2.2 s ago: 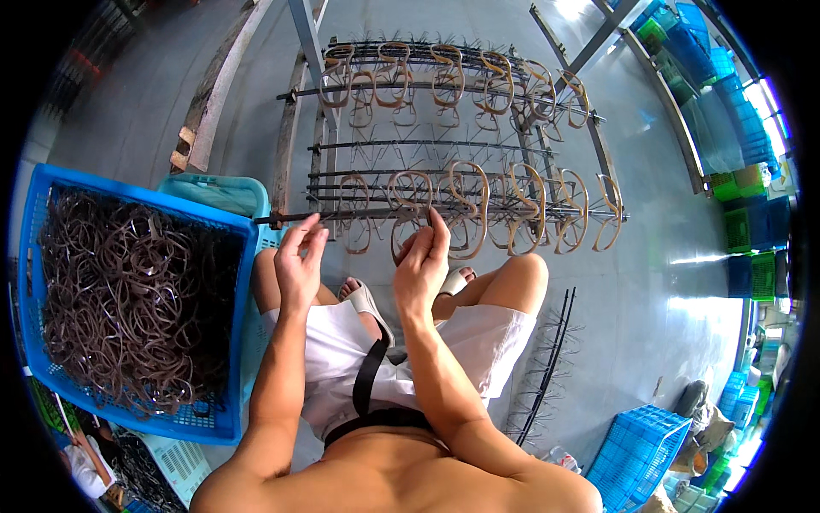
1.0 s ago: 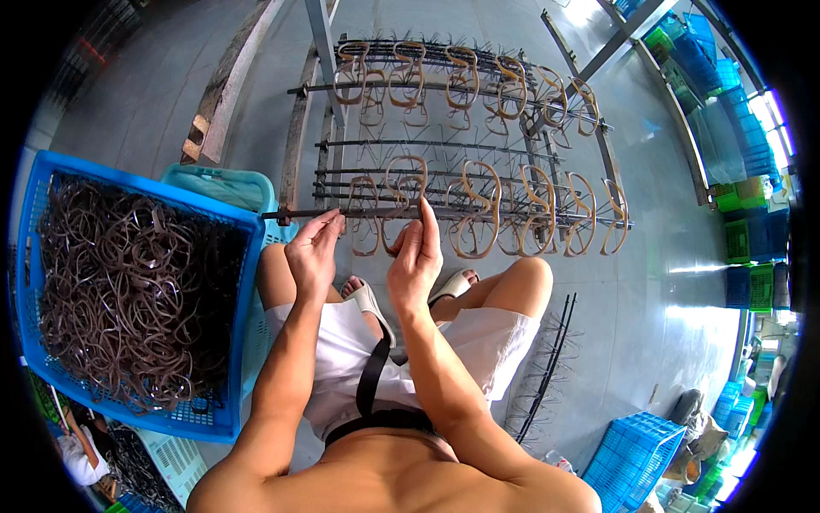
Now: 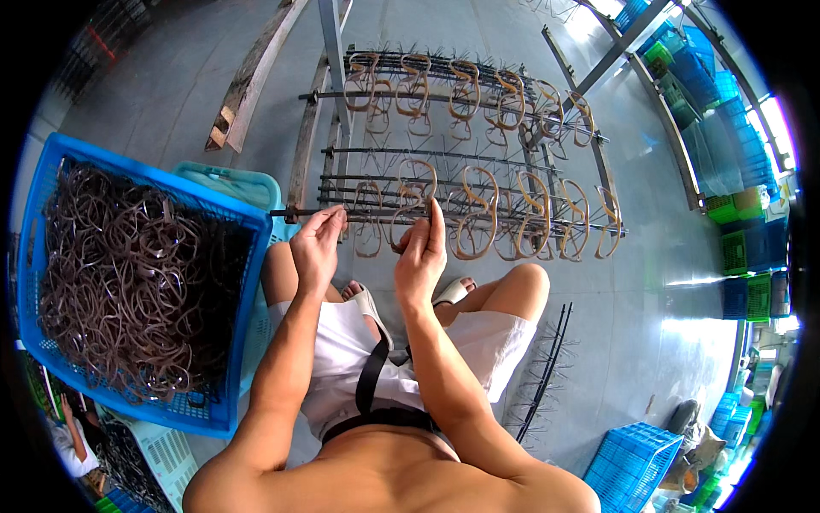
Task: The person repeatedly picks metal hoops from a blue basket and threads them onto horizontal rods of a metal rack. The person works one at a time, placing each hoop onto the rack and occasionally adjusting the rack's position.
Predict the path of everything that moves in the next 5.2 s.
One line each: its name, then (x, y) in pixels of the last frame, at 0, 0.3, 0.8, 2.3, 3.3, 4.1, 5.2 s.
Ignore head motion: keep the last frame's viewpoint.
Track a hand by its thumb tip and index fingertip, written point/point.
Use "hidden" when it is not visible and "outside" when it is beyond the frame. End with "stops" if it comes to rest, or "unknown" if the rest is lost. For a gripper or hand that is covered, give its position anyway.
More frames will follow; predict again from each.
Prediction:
black pronged rod with eyeglass frames: (451, 217) (450, 215) (441, 215) stops
left hand: (339, 215)/(340, 209) (338, 214)/(341, 208) (233, 268)/(220, 261) (345, 223)/(344, 205) (341, 219)/(342, 205) (344, 229)/(348, 203) (342, 215)/(347, 212)
right hand: (420, 222)/(431, 201) (431, 221)/(437, 199) (343, 295)/(348, 259) (376, 221)/(386, 201) (373, 219)/(381, 200) (361, 223)/(371, 198) (356, 228)/(375, 199)

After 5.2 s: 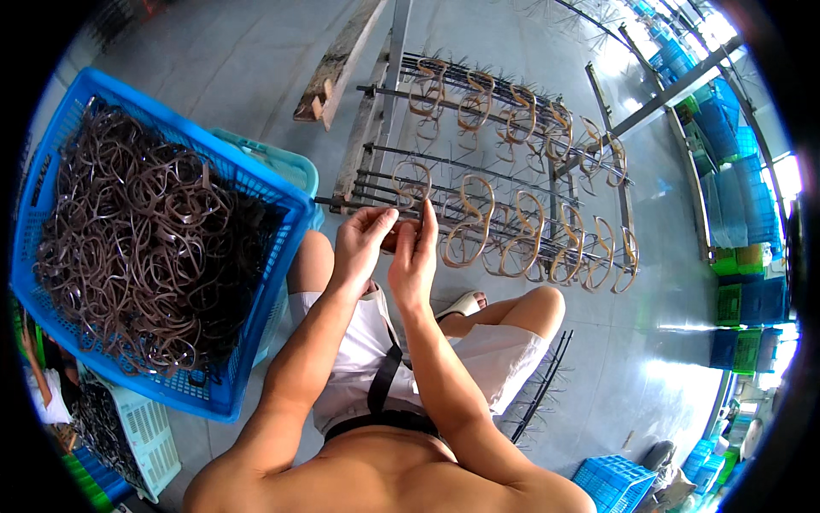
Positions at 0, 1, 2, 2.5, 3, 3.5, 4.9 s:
black pronged rod with eyeglass frames: (480, 230) (518, 239) (567, 53) (561, 45) stops
black pronged rod: hidden outside outside outside hidden (516, 238) (486, 233)
brown eyeglass frame: (470, 221) (494, 228) (482, 1) outside stops
brown eyeglass frame: (410, 203) (393, 201) outside outside outside outside hidden
left hand: (390, 214)/(394, 212) (314, 200)/(317, 174) outside unknown
right hand: (403, 229)/(424, 204) (656, 282)/(661, 273) (666, 126)/(668, 124) (722, 99)/(709, 86) unknown

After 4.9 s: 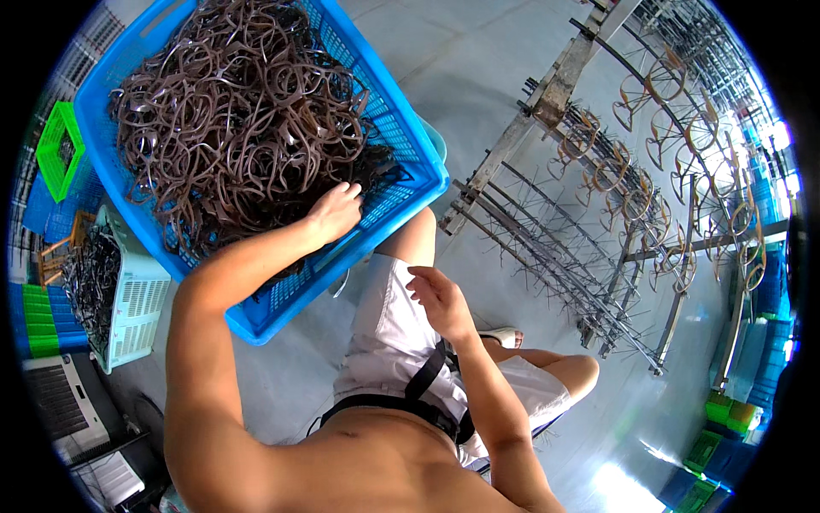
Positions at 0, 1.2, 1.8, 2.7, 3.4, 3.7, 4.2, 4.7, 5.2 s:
brown eyeglass frame: hidden (385, 208) (566, 364) (662, 365) (662, 361) (659, 360) (656, 357) (654, 355) (650, 351)
brown eyeglass frame: hidden hidden hidden hidden (437, 210) (451, 245) (474, 255) (489, 250) (489, 259)
left hand: (348, 216)/(347, 213) (333, 217)/(337, 200) (259, 146)/(264, 116) (291, 113)/(294, 99) (394, 161)/(457, 159) (478, 219)/(485, 213) (502, 216)/(501, 209) (505, 219)/(499, 210) (513, 224)/(504, 214)
right hand: (419, 283)/(414, 272) (424, 199)/(409, 204) (569, 386)/(563, 375) (664, 379)/(662, 372) (661, 379)/(663, 368) (658, 381)/(658, 373) (658, 377)/(660, 369) (660, 374)/(660, 364) (658, 368)/(658, 359)

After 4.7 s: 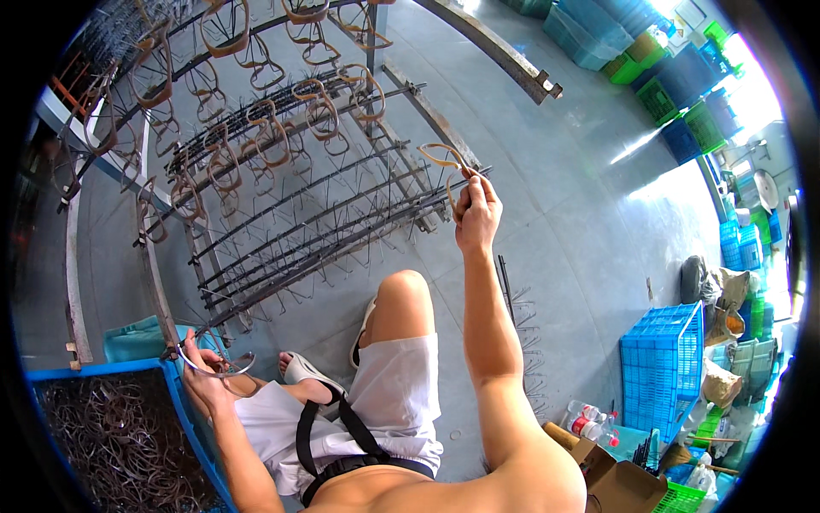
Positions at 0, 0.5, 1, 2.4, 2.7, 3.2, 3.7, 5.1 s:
black pronged rod: (340, 249) (333, 249) (334, 248) (320, 250) (320, 250) (320, 250) (331, 250) (326, 253)
brown eyeglass frame: (215, 359) (221, 364) (220, 365) (273, 353) (290, 370) (411, 191) (400, 190) (390, 202)
brown eyeglass frame: hidden hidden hidden (246, 345) (246, 340) (229, 367) (215, 353) (211, 356)
left hand: (186, 343)/(191, 330) (189, 340)/(195, 327) (189, 340)/(194, 326) (268, 370)/(271, 349) (254, 357)/(257, 347) (196, 352)/(200, 348) (180, 335)/(186, 322) (189, 340)/(192, 327)
right hand: (475, 178)/(463, 172) (462, 180)/(453, 173) (463, 181)/(454, 173) (306, 366)/(299, 351) (319, 380)/(307, 371) (435, 194)/(425, 188) (428, 194)/(414, 187) (414, 209)/(404, 198)

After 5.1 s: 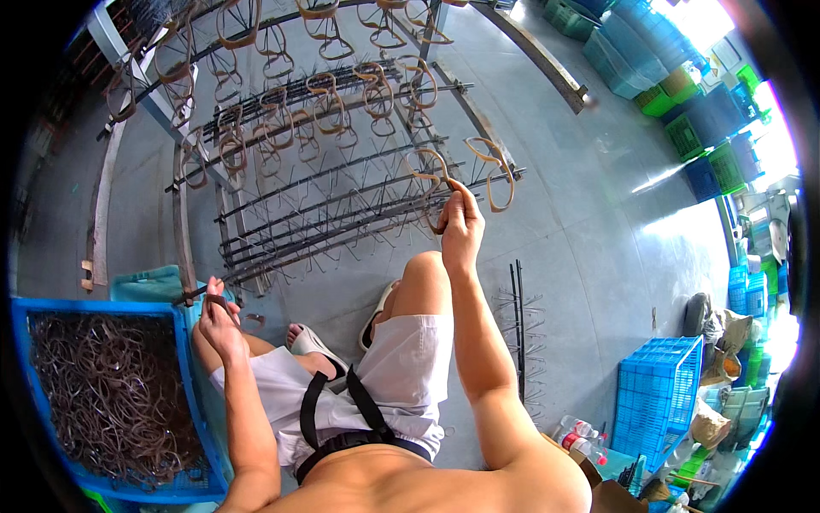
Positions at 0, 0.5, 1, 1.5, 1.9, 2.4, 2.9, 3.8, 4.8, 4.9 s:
black pronged rod: (359, 228) (358, 228) (361, 227) (350, 226) (350, 226) (357, 230) (353, 234) (351, 235) (343, 236) (340, 236)
brown eyeglass frame: (228, 309) (230, 312) (238, 318) (242, 330) (289, 327) (389, 196) (389, 197) (372, 202) stops
left hand: (209, 289)/(214, 278) (209, 291)/(214, 278) (216, 296)/(220, 282) (223, 309)/(230, 298) (278, 310)/(283, 299) (220, 287)/(210, 278) (215, 286)/(219, 275) stops
right hand: (456, 193)/(448, 182) (462, 190)/(454, 179) (453, 195)/(447, 181) (465, 190)/(468, 178) (328, 347)/(323, 318) (413, 207)/(409, 187) (411, 212)/(407, 191) (392, 218)/(392, 194) (400, 207)/(397, 189) (402, 206)/(398, 189)

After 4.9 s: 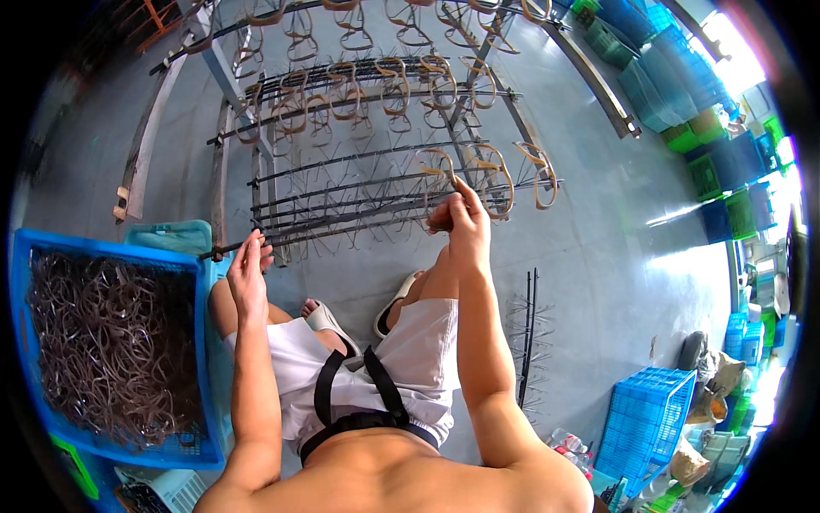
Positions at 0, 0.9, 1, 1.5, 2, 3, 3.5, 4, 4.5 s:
brown eyeglass frame: (438, 186) (446, 185) (445, 184) (444, 185) (444, 184) (455, 189) stops
brown eyeglass frame: hidden hidden hidden hidden hidden hidden (186, 295) (221, 315) (404, 199)
left hand: (252, 241)/(257, 232) (259, 237)/(264, 230) (258, 236)/(263, 229) (257, 236)/(263, 230) (257, 237)/(263, 230) (203, 300)/(195, 299) (180, 298)/(175, 299) (186, 304)/(183, 289) (181, 312)/(184, 317)
right hand: (457, 195)/(454, 179) (464, 196)/(462, 182) (462, 195)/(460, 182) (458, 198)/(459, 184) (437, 194)/(459, 185) (296, 285)/(287, 263) (201, 311)/(196, 300) (243, 305)/(237, 306) (417, 215)/(421, 201)

